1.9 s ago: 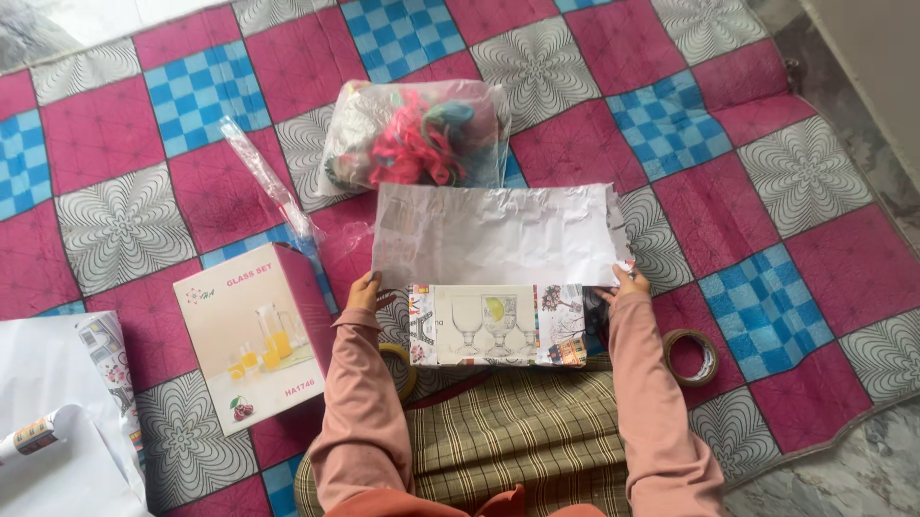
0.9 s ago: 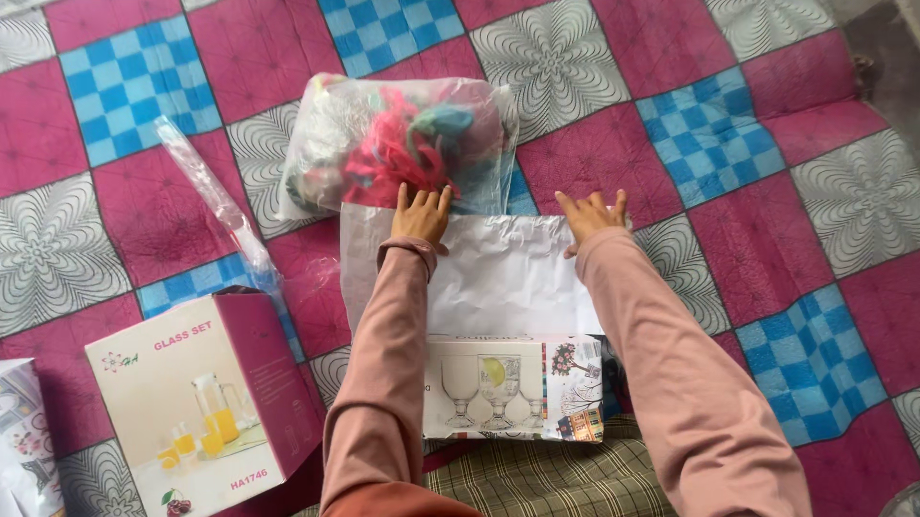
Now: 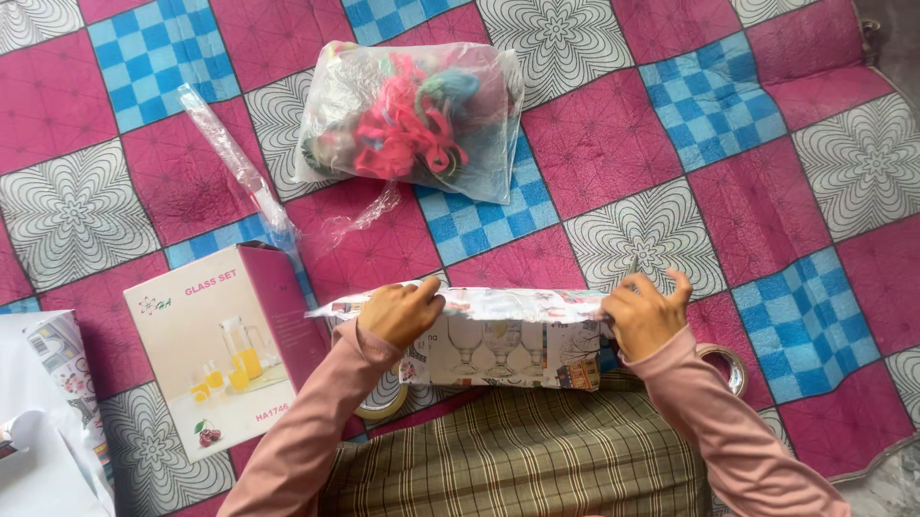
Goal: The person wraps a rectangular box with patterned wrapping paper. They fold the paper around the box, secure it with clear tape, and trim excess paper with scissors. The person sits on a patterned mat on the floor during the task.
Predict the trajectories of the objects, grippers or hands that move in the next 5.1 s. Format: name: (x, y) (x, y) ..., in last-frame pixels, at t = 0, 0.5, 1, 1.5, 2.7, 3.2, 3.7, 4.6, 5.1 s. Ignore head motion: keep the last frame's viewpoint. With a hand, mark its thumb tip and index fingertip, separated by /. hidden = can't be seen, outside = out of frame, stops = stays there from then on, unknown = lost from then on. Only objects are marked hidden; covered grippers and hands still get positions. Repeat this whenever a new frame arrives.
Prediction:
patterned wrapping paper sheet: (482, 304) (487, 334) (483, 329) (486, 332) (495, 327) (488, 332) stops
left hand: (430, 304)/(429, 303) (433, 354)/(421, 358) (427, 363)/(418, 360) (426, 367)/(418, 361) (478, 311)/(456, 271) (465, 322)/(441, 281) (442, 328)/(418, 289) (450, 343)/(430, 302) (443, 357)/(435, 318)
right hand: (612, 310)/(605, 311) (610, 364)/(603, 361) (591, 363)/(587, 358) (555, 384)/(556, 341) (481, 316)/(488, 280) (496, 321)/(515, 283) (525, 312)/(547, 277) (529, 325)/(551, 291) (531, 340)/(553, 304)

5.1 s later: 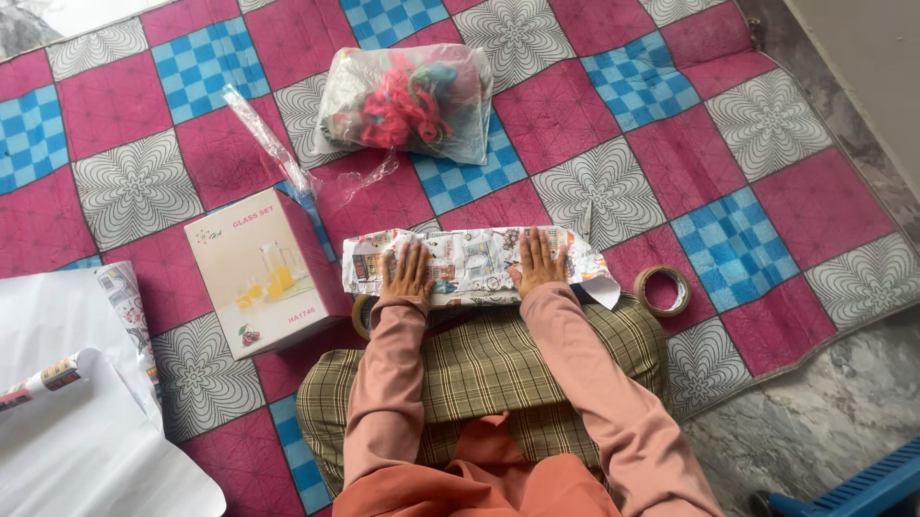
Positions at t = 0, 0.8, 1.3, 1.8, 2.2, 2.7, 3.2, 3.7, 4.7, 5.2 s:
box with wine glass picture: (471, 276) (485, 262) (486, 244) (489, 220) (472, 220) (481, 222) (485, 227) (492, 256) (479, 274) (479, 274)
patterned wrapping paper sheet: (471, 266) (475, 249) (482, 232) (500, 207) (507, 205) (493, 208) (489, 216) (475, 244) (481, 219) (476, 200)
left hand: (435, 281)/(427, 247) (459, 277)/(477, 242) (466, 246)/(463, 221) (458, 209)/(450, 203) (443, 211)/(437, 206) (453, 213)/(447, 206) (456, 223)/(454, 209) (474, 286)/(474, 248) (390, 235)/(354, 193) (372, 237)/(320, 223)
right hand: (509, 270)/(523, 235) (650, 236)/(664, 215) (566, 260)/(596, 223) (560, 223)/(589, 193) (579, 209)/(566, 217) (564, 210)/(557, 209) (557, 224)/(553, 211) (578, 261)/(593, 221) (612, 211)/(609, 211) (608, 195)/(613, 188)

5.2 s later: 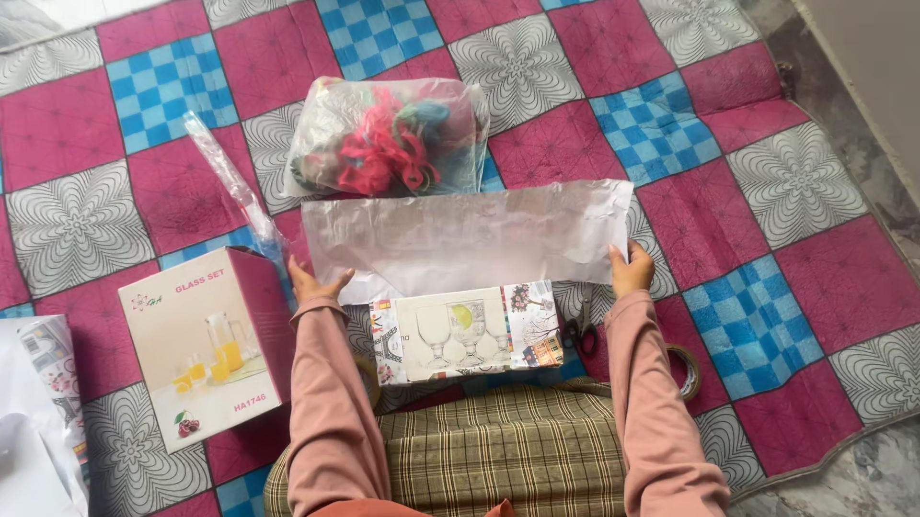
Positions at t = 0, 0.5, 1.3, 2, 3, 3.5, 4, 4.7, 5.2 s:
box with wine glass picture: (464, 332) (464, 332) (495, 320) (531, 284) (599, 266) (584, 195) (542, 176) stops
patterned wrapping paper sheet: (467, 240) (451, 247) (446, 235) (465, 214) (491, 256) (519, 288) (501, 272) (502, 264) (503, 265)
black-handled scissors: (581, 329) (577, 344) (558, 349) (534, 355) (615, 267) (647, 232) (681, 240) (543, 412) (541, 386)
left hand: (350, 271)/(294, 253) (345, 310)/(337, 301) (430, 311)/(418, 327) (430, 285)/(408, 289) (465, 353)/(420, 329) (500, 338)/(488, 336) (518, 324)/(514, 334) (532, 313)/(531, 323) (539, 320)/(530, 325)
right hand: (611, 246)/(617, 238) (568, 334)/(599, 304) (597, 313)/(623, 289) (570, 383)/(551, 339) (613, 329)/(597, 318) (659, 235)/(653, 229) (642, 244)/(657, 242) (542, 401)/(528, 410) (540, 370)/(526, 380)

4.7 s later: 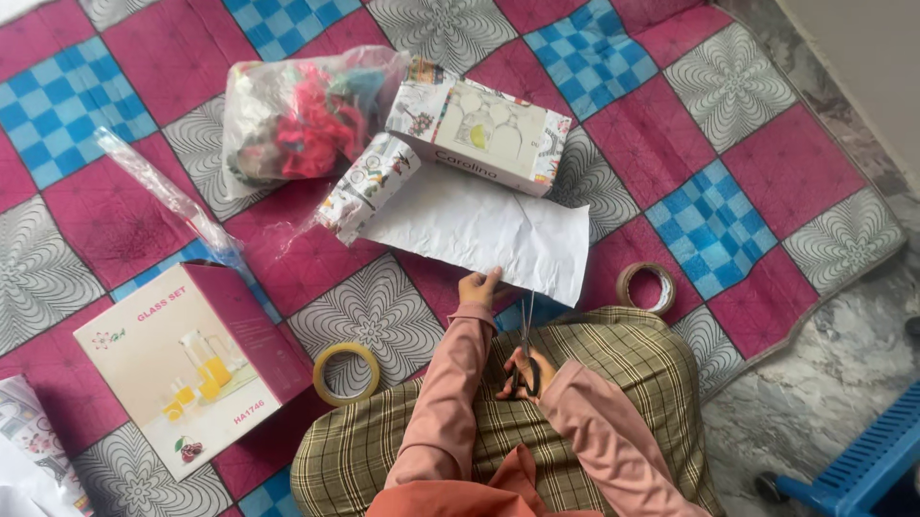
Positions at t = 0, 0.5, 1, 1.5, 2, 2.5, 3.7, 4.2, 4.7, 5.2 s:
black-handled scissors: (525, 352) (517, 329) (519, 317) (518, 313) (517, 310) (516, 301) (524, 282) (528, 277) (530, 268) (535, 262)
right hand: (523, 347)/(512, 360) (516, 319)/(504, 334) (516, 305)/(505, 321) (514, 302)/(504, 321) (510, 303)/(502, 320) (504, 297)/(499, 308) (510, 274)/(510, 295) (510, 270)/(508, 288) (509, 259)/(514, 280) (511, 252)/(522, 275)

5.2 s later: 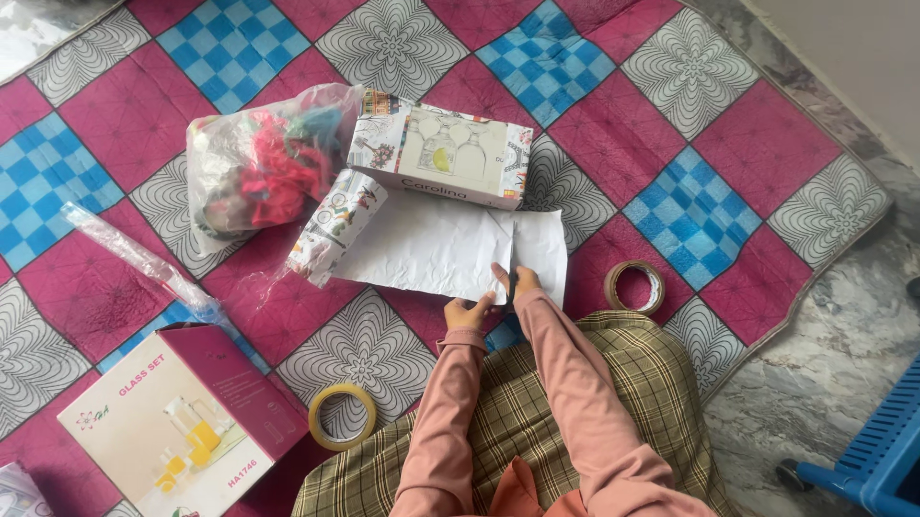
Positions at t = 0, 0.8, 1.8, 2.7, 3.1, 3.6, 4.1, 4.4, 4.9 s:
patterned wrapping paper sheet: (425, 246) (414, 246) (410, 245) (382, 180) (399, 165) (427, 157) (424, 159) (422, 154) (422, 170)
black-handled scissors: (512, 271) (511, 264) (512, 259) (539, 293) stops
left hand: (491, 293)/(483, 303) (489, 295)/(481, 304) (485, 296)/(477, 306) (497, 176)/(490, 186) (495, 177)/(479, 159) (397, 176)/(362, 105) (423, 143)/(405, 126) (411, 128)/(402, 119) (402, 136)/(395, 130)
right hand: (489, 264)/(505, 284) (487, 261)/(506, 278) (487, 259)/(504, 274) (510, 219)/(524, 188) (517, 178)/(517, 178) (532, 156)/(533, 170) (524, 132)/(513, 138) (526, 133)/(517, 135) (516, 143)/(515, 146)

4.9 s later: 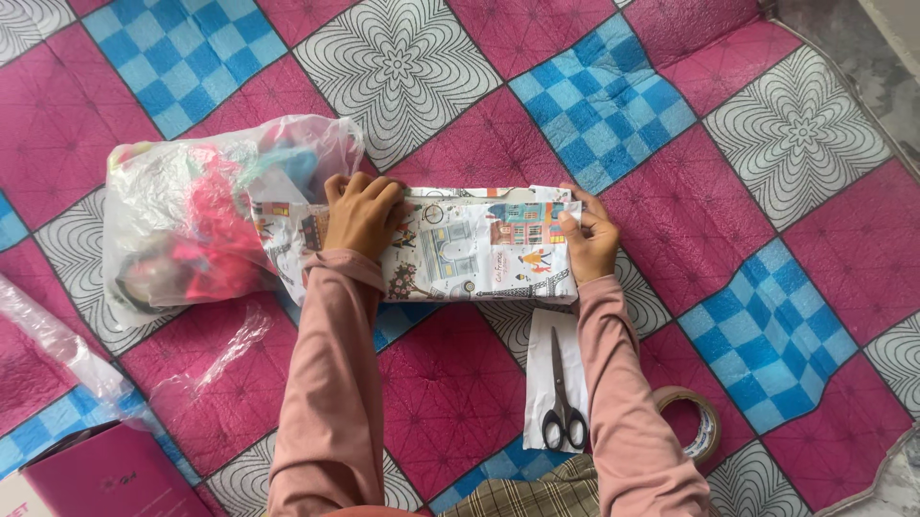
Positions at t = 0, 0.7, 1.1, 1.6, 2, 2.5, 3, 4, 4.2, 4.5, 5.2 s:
box with wine glass picture: (463, 241) (446, 386) (477, 410) (557, 428) stops
patterned wrapping paper sheet: (431, 247) (407, 359) (401, 366) (429, 382) (427, 382) (415, 384) (410, 383) (412, 449) (410, 450) (437, 465) (420, 451)
black-handled scissors: (561, 399) (561, 399) (561, 399) (557, 367) (543, 361) (559, 378) (549, 370) (565, 371) (568, 369) (573, 382) (554, 361)
left hand: (409, 204)/(399, 197) (375, 330)/(369, 311) (547, 434)/(567, 380) (536, 423)/(543, 373) (528, 415)/(542, 374) (528, 413)/(537, 380) (526, 413)/(533, 386) (515, 446)/(536, 437) (517, 411)/(533, 403) (532, 425)/(547, 422) (524, 433)/(545, 427)
right hand: (561, 218)/(558, 218) (522, 319)/(524, 291) (515, 311)/(519, 290) (519, 395)/(518, 380) (498, 387)/(502, 375) (505, 414)/(514, 390) (492, 402)/(506, 373) (520, 399)/(519, 387) (522, 390)/(530, 372) (520, 417)/(531, 394) (510, 387)/(518, 379)

